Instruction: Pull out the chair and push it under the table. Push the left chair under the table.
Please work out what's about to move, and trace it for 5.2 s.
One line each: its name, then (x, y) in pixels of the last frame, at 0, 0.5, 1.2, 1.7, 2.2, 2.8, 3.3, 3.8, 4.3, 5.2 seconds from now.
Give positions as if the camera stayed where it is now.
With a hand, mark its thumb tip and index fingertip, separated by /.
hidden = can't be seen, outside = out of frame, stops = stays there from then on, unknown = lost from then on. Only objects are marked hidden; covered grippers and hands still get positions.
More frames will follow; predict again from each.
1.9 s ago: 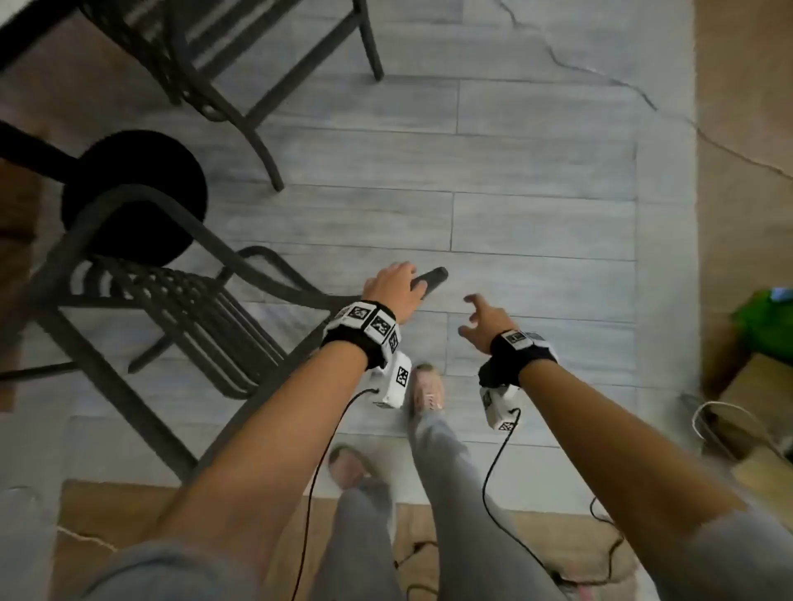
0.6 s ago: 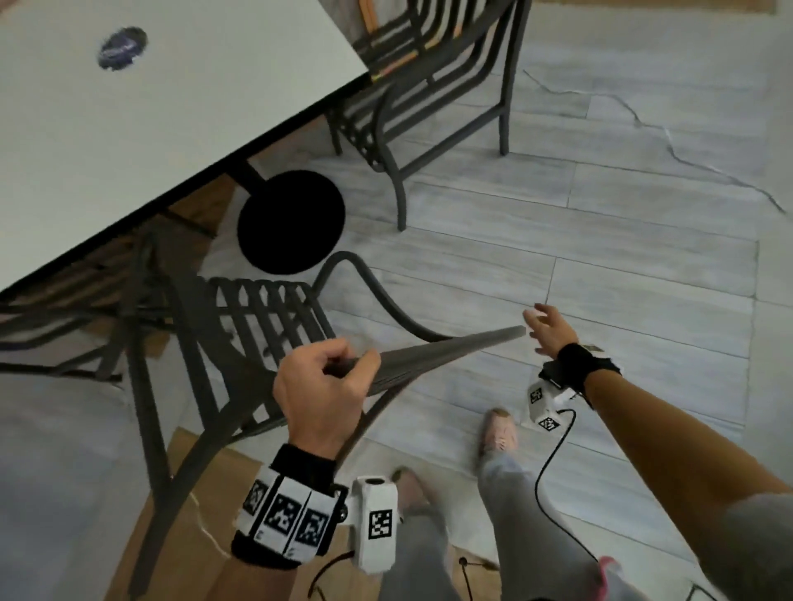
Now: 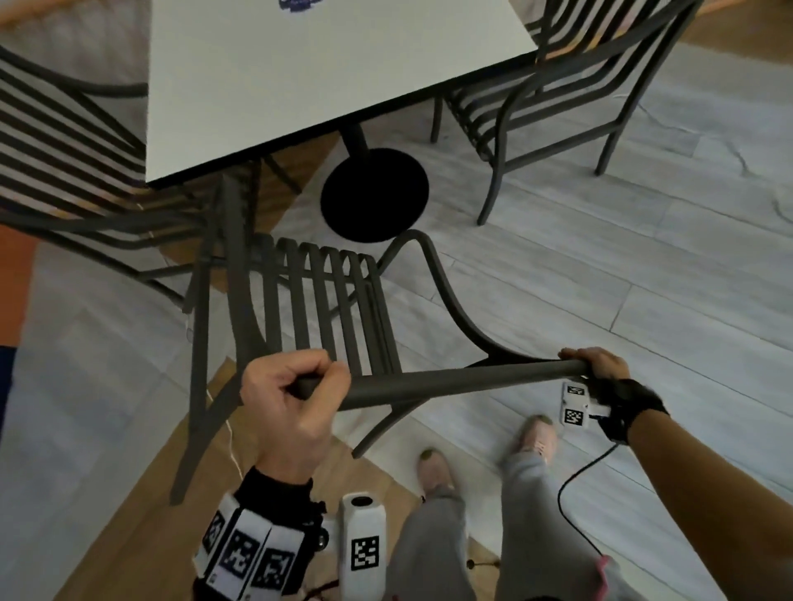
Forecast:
dark slatted metal armchair: (335, 341) (332, 352) (375, 346) (380, 356) (372, 323) (364, 253) (358, 219) (359, 216) (355, 210) (260, 204)
dark slatted metal armchair: (105, 198) (105, 198) (105, 198) (105, 198) (105, 198) (105, 198) (105, 198) (105, 198) (105, 198) (68, 172)
left hand: (347, 364)/(333, 408) (182, 448)/(193, 476) (212, 450)/(210, 461) (215, 451)/(221, 464) (207, 396)/(219, 433) (206, 285)/(216, 315) (208, 238)/(219, 268) (216, 241)/(227, 267) (138, 295)/(155, 290) (40, 228)/(41, 205)
right hand: (573, 356)/(570, 354) (595, 330)/(617, 331) (568, 332)/(566, 335) (502, 421)/(502, 396) (468, 384)/(457, 352) (441, 261)/(430, 241) (431, 212)/(423, 198) (419, 214)/(417, 197) (217, 291)/(204, 265) (115, 223)/(111, 206)

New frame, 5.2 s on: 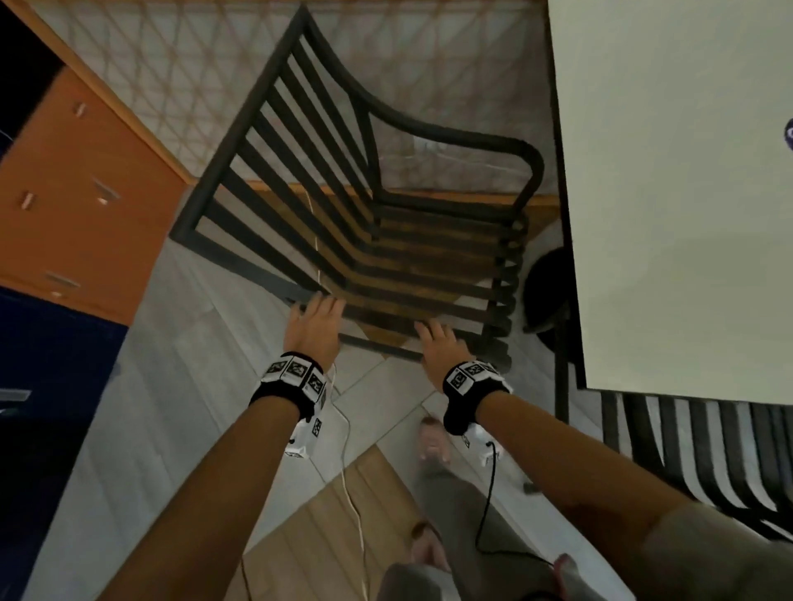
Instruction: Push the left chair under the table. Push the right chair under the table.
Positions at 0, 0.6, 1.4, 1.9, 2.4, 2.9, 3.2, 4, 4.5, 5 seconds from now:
dark slatted metal armchair: (359, 242) (378, 224) (394, 218) (399, 223) (435, 245) stops
left hand: (335, 336)/(340, 300) (364, 335)/(361, 324) (381, 316)/(376, 309) (395, 328)/(398, 309) (549, 401)/(555, 385) outside outside outside outside outside
right hand: (427, 356)/(419, 321) (479, 352)/(468, 332) (494, 332)/(482, 317) (500, 357)/(481, 321) (678, 441)/(636, 423) outside outside outside outside outside

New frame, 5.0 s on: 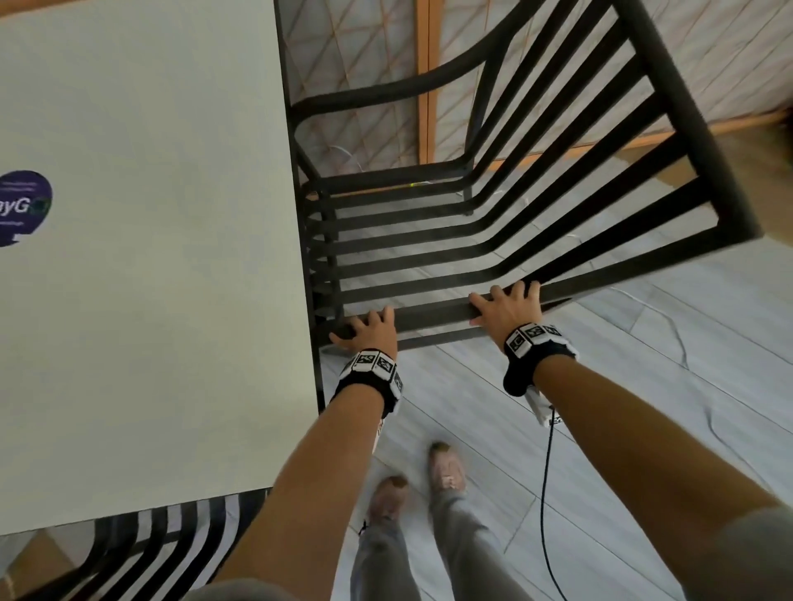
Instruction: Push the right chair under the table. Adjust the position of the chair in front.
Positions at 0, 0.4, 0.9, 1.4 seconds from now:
dark slatted metal armchair: (155, 545) (155, 545) (155, 545) (101, 579)
dark slatted metal armchair: (496, 211) (494, 211) (489, 236) (375, 498)
left hand: (381, 348)/(388, 315) (382, 365)/(387, 328) (388, 390)/(382, 345) outside
right hand: (469, 320)/(474, 296) (471, 328)/(474, 303) (467, 354)/(451, 316) (364, 558)/(331, 513)

